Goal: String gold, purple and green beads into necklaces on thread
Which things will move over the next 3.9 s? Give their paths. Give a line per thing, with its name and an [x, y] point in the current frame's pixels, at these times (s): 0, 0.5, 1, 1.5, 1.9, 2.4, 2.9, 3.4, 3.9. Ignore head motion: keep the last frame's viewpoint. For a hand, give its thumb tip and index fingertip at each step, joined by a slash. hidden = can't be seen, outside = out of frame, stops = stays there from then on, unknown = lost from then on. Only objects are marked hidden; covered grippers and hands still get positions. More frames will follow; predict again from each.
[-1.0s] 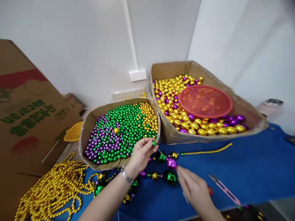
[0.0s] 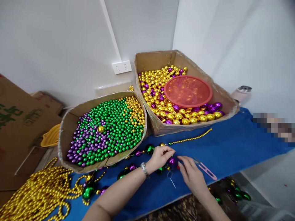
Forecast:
gold, purple and green bead necklace: [148, 161] [152, 161] [159, 170] [160, 164] [163, 162] [164, 164] [157, 160] [158, 166] [154, 164]
long beading needle: [177, 158] [200, 148] [220, 145] [235, 153] stops
left hand: [175, 150]/[176, 153] [186, 153]/[186, 158] [186, 156]/[183, 159] [181, 143]/[180, 147] [182, 136]/[179, 139] [173, 137]/[173, 140] [168, 134]/[166, 139] [181, 142]/[176, 148] [176, 148]/[172, 152]
right hand: [180, 161]/[177, 157] [208, 140]/[206, 144] [237, 135]/[230, 139] [243, 145]/[245, 147] [241, 142]/[249, 140] [208, 129]/[209, 125] [208, 129]/[207, 130] [181, 147]/[171, 144] [178, 146]/[182, 152]

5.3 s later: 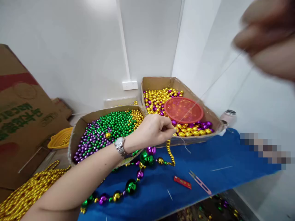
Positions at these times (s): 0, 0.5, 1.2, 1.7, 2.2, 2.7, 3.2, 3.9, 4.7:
gold, purple and green bead necklace: [143, 167] [150, 183] [151, 179] [151, 178] [150, 179] [150, 177] [150, 178] [148, 176] [148, 172]
loose white thread: hidden [166, 145] [190, 147] stops
left hand: [173, 131]/[171, 140] [179, 172]/[177, 176] [169, 158]/[166, 164] [168, 160]/[167, 160] [165, 164]/[174, 165] [167, 160]/[166, 159] [164, 163]/[173, 160] [149, 154]/[148, 160] [157, 146]/[158, 152]

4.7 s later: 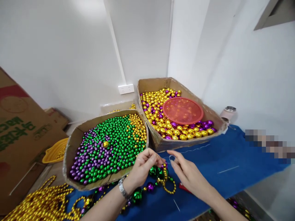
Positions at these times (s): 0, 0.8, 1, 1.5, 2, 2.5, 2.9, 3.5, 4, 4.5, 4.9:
gold, purple and green bead necklace: [151, 185] [141, 167] [142, 170] [146, 172] [139, 162] [156, 181] [164, 181] [160, 181] [162, 181] [155, 189] [151, 189]
left hand: [157, 155]/[159, 161] [131, 117]/[129, 126] [130, 121]/[130, 129] [139, 128]/[137, 136] [140, 100]/[139, 115] [163, 147]/[162, 153] [168, 146]/[166, 154] [164, 149]/[162, 156] [166, 160]/[160, 164] [159, 167]/[158, 172] [157, 185]/[160, 188]
right hand: [173, 162]/[168, 154] [157, 123]/[164, 130] [156, 127]/[163, 134] [162, 133]/[167, 139] [175, 125]/[182, 128] [173, 154]/[180, 156] [178, 155]/[182, 161] [170, 162]/[168, 150] [166, 166]/[162, 157] [166, 175]/[161, 171] [160, 172]/[159, 174]

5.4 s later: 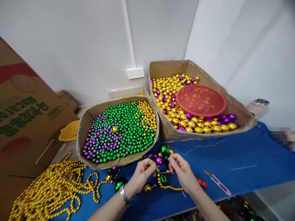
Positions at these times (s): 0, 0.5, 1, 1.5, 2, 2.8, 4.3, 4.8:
left hand: [156, 164]/[156, 169] [158, 164]/[159, 164] [157, 164]/[159, 170] [159, 167]/[164, 162] [152, 160]/[153, 166] [145, 155]/[149, 161] [159, 157]/[160, 161] [156, 156]/[158, 159]
right hand: [169, 157]/[169, 161] [164, 159]/[164, 164] [163, 156]/[162, 159] [165, 159]/[167, 166] [170, 159]/[173, 166] [178, 158]/[178, 164] [157, 160]/[153, 161] [162, 159]/[159, 160]

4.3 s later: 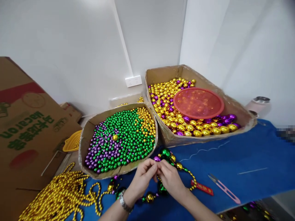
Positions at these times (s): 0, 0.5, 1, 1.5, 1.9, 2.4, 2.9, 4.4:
gold, purple and green bead necklace: [159, 185] [160, 185] [160, 186] [161, 185] [162, 185] [162, 187] [169, 184] [168, 185]
left hand: [158, 164]/[160, 168] [155, 163]/[158, 166] [155, 163]/[158, 167] [151, 161]/[152, 168] [151, 164]/[151, 171] [167, 165]/[172, 164] [179, 185]/[186, 176] [179, 180]/[184, 168]
right hand: [158, 167]/[153, 168] [162, 166]/[159, 167] [166, 165]/[163, 166] [183, 154]/[182, 155] [180, 155]/[180, 159] [171, 170]/[170, 176] [187, 147]/[185, 151] [187, 174]/[183, 178]

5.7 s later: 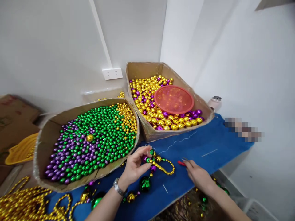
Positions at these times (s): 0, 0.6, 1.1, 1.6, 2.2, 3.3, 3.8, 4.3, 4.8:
gold, purple and green bead necklace: [147, 179] [146, 182] [145, 182] [145, 184] [146, 185] [147, 187] [156, 204] [140, 199] [137, 217]
red lighter: [183, 164] [164, 162] [164, 160] [165, 160] [173, 171] [182, 166] [184, 181] [187, 208] outside
left hand: [151, 165]/[150, 148] [159, 173]/[159, 153] [158, 172]/[158, 151] [159, 173]/[158, 151] [163, 174]/[161, 165] [164, 172]/[166, 164] [174, 160]/[171, 148] [166, 99]/[156, 76] unknown
right hand: [187, 167]/[180, 163] [161, 160]/[164, 166] [161, 158]/[163, 163] [162, 161]/[164, 161] [168, 169]/[166, 168] [177, 168]/[175, 163] [170, 175]/[170, 158] [139, 178]/[137, 170] [172, 162]/[169, 143]

